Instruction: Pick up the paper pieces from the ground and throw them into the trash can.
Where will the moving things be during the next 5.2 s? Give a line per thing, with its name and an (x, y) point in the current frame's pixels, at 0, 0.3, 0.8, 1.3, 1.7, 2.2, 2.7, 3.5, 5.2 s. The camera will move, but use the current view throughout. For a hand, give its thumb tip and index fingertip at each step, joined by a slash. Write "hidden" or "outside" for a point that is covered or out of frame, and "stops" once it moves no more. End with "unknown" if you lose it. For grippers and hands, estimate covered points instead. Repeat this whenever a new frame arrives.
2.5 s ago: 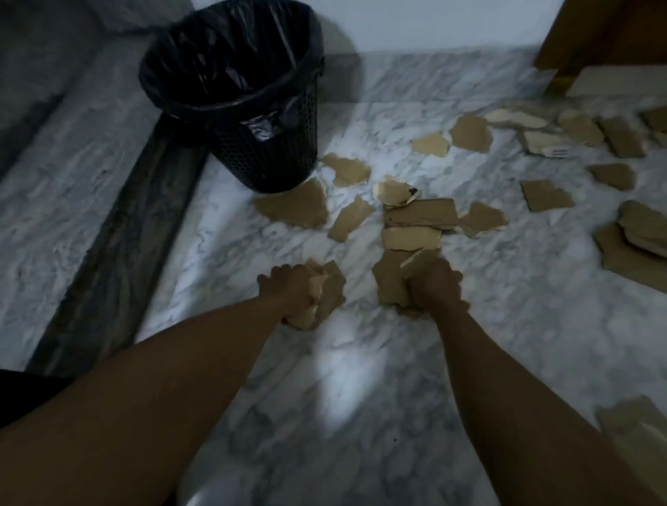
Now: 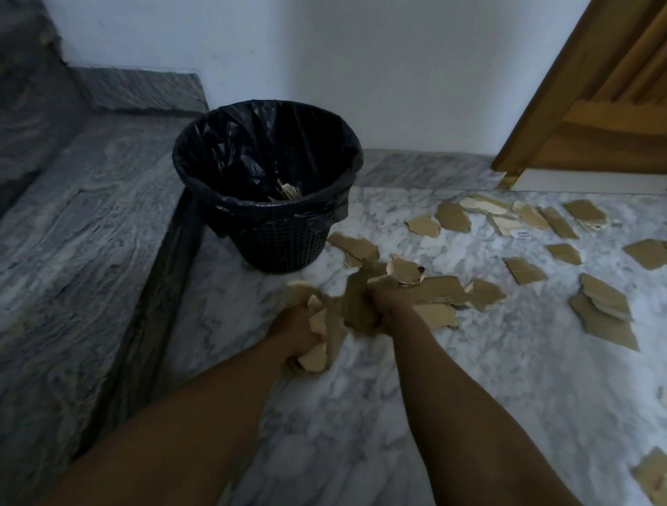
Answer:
black mesh trash can with liner: (271, 186) (271, 186) (271, 186) (271, 186) (276, 187) (448, 131) outside outside outside
bunch of torn cardboard pieces: (318, 329) (408, 214) (246, 95) (231, 147) (246, 194) hidden hidden hidden hidden
bunch of torn cardboard pieces: (365, 298) (469, 163) (322, 80) (293, 191) (293, 191) hidden hidden hidden hidden
bunch of torn cardboard pieces: (436, 291) (436, 291) (436, 291) (436, 291) (436, 291) (436, 291) (436, 291) (436, 291) (445, 266)
left hand: (326, 333)/(315, 318) (423, 214)/(405, 201) (262, 94)/(214, 11) (241, 136)/(208, 109) (214, 179)/(201, 173) (386, 89)/(381, 88) outside outside (454, 248)/(443, 247)
right hand: (362, 285)/(368, 290) (457, 156)/(461, 155) (335, 45)/(364, 23) (327, 127)/(369, 106) (335, 184)/(336, 186) (550, 94)/(540, 101) outside outside (504, 279)/(497, 308)

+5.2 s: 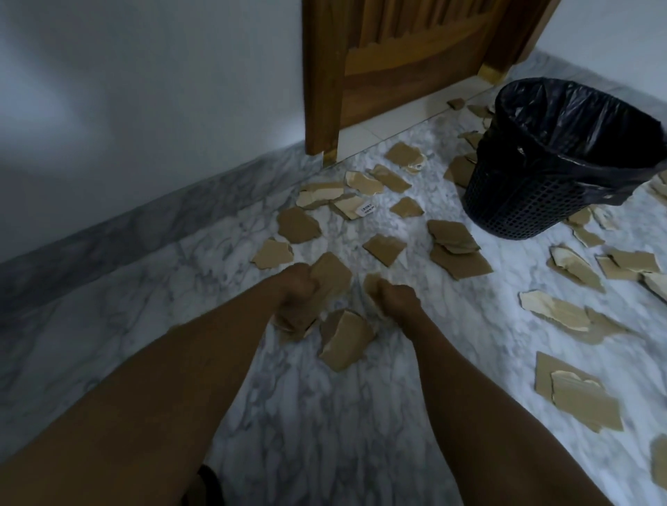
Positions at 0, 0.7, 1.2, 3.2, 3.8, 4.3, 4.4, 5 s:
bunch of torn cardboard pieces: (316, 292) (302, 327) (219, 322) (271, 279) (285, 254) (347, 217) (357, 221) (358, 221)
bunch of torn cardboard pieces: (375, 293) (341, 346) (332, 303) (283, 233) (372, 262) (442, 245) (456, 241) (437, 244)
left hand: (314, 275)/(304, 273) (311, 334)/(291, 308) (231, 318)/(211, 297) (281, 259)/(261, 238) (307, 244)/(282, 237) (370, 213)/(346, 203) (384, 218)/(358, 206) (365, 213)/(358, 199)
right hand: (374, 277)/(382, 299) (341, 336)/(366, 321) (332, 294)/(339, 299) (273, 223)/(289, 227) (369, 254)/(387, 248) unknown

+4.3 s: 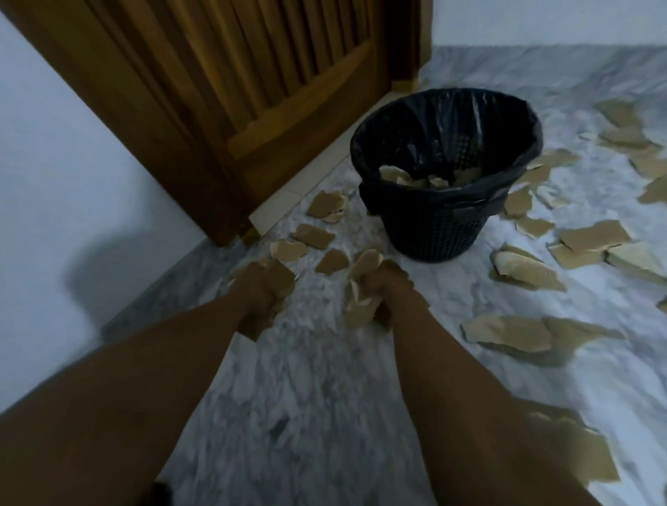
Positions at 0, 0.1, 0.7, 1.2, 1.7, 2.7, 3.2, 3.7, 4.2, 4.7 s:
bunch of torn cardboard pieces: (267, 296) (274, 300) (288, 290) (301, 288) (274, 275) (264, 318) (282, 311) (283, 258) (284, 269) (279, 296)
bunch of torn cardboard pieces: (366, 296) (378, 288) (367, 295) (366, 271) (357, 304) (368, 307) (370, 308) (341, 264) (327, 265) (323, 277)
left hand: (280, 289)/(259, 286) (289, 293)/(267, 286) (286, 285)/(282, 270) (290, 286)/(295, 270) (281, 265)/(278, 256) (272, 308)/(263, 291) (287, 308)/(283, 289) (290, 249)/(285, 235) (291, 257)/(278, 242) (287, 282)/(279, 270)

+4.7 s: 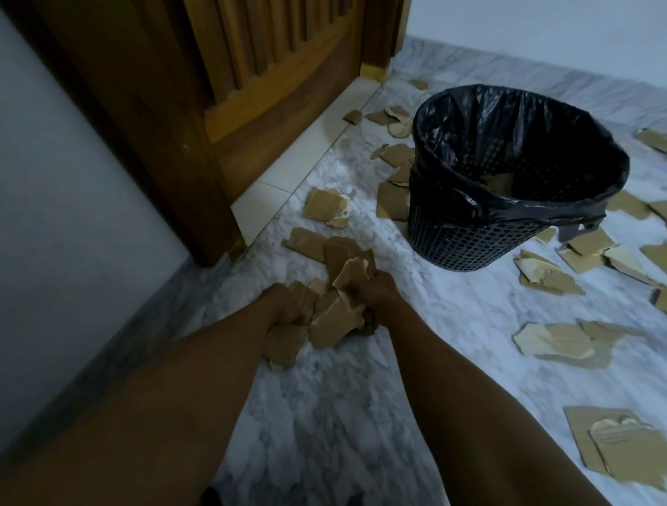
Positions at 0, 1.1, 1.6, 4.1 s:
black mesh trash can with liner: (507, 175) (507, 175) (513, 180) (351, 79)
bunch of torn cardboard pieces: (291, 324) (514, 40) (468, 169) hidden
bunch of torn cardboard pieces: (342, 294) (589, 20) (509, 181) hidden
bunch of torn cardboard pieces: (306, 243) hidden hidden (317, 231)
left hand: (307, 307)/(287, 290) (518, 34)/(480, 9) (453, 135)/(419, 117) (334, 197)/(327, 187)
right hand: (342, 284)/(359, 281) (581, 21)/(605, 9) (587, 170)/(614, 175) (316, 238)/(324, 232)

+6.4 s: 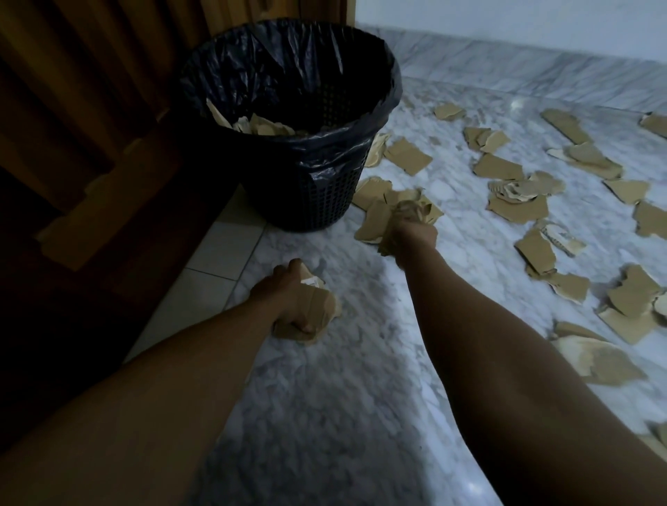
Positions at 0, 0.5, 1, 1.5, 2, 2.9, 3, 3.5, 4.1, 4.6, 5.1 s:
bunch of torn cardboard pieces: (308, 309) (312, 309) (315, 312) (399, 278) (413, 288) (476, 299) (501, 296) (464, 319) (549, 341) (537, 375) (544, 382)
bunch of torn cardboard pieces: (402, 222) (374, 225) (393, 296) (463, 307) (562, 341) (523, 384) (552, 387) (546, 355) outside (629, 452) outside
left hand: (313, 332)/(299, 266) (315, 332)/(305, 263) (335, 318)/(307, 267) (408, 277)/(372, 246) (418, 294)/(379, 246) (488, 307)/(455, 278) (513, 303)/(478, 273) (472, 326)/(441, 294) (561, 347)/(532, 322) (552, 390)/(532, 305) (564, 403)/(532, 320)
right hand: (397, 235)/(400, 234) (371, 224)/(385, 216) (381, 290)/(411, 260) (457, 301)/(452, 308) (569, 329)/(596, 349) (519, 391)/(537, 381) (540, 392)/(552, 393) (545, 354)/(558, 364) outside (626, 456)/(635, 466) outside

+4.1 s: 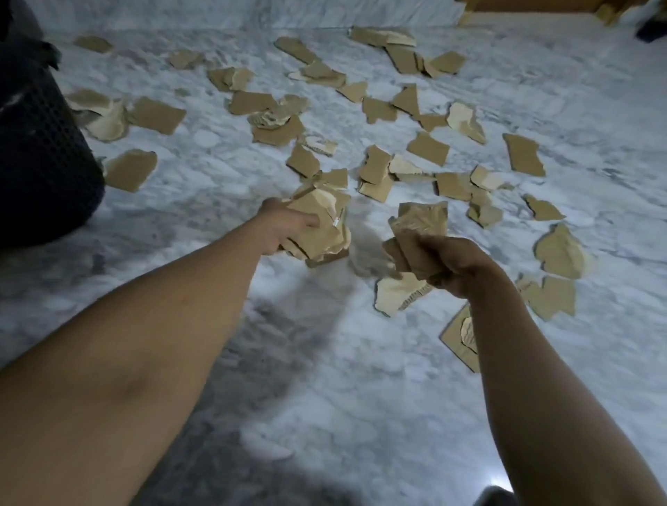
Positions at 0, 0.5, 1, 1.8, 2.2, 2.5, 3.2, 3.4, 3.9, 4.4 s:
bunch of torn cardboard pieces: (318, 223) (330, 254) (337, 257) (331, 247) (417, 217) (432, 249) (435, 259) (435, 258) (446, 258) (431, 265)
bunch of torn cardboard pieces: (417, 241) (397, 271) (477, 324) (431, 294) (404, 312) (524, 310) (499, 298) (491, 300) (547, 297) (503, 302)
left hand: (323, 223)/(305, 216) (340, 259)/(307, 204) (350, 263)/(313, 216) (347, 247)/(308, 230) (425, 212)/(381, 187) (444, 251)/(411, 218) (443, 265)/(422, 221) (445, 268)/(420, 236) (449, 267)/(435, 244) (423, 269)/(418, 249)
right hand: (416, 237)/(413, 247) (393, 274)/(406, 278) (480, 303)/(489, 326) (446, 273)/(446, 288) (407, 289)/(425, 300) (526, 301)/(532, 309) (494, 282)/(506, 289) (486, 293)/(498, 295) (534, 280)/(544, 297) (486, 298)/(501, 305)

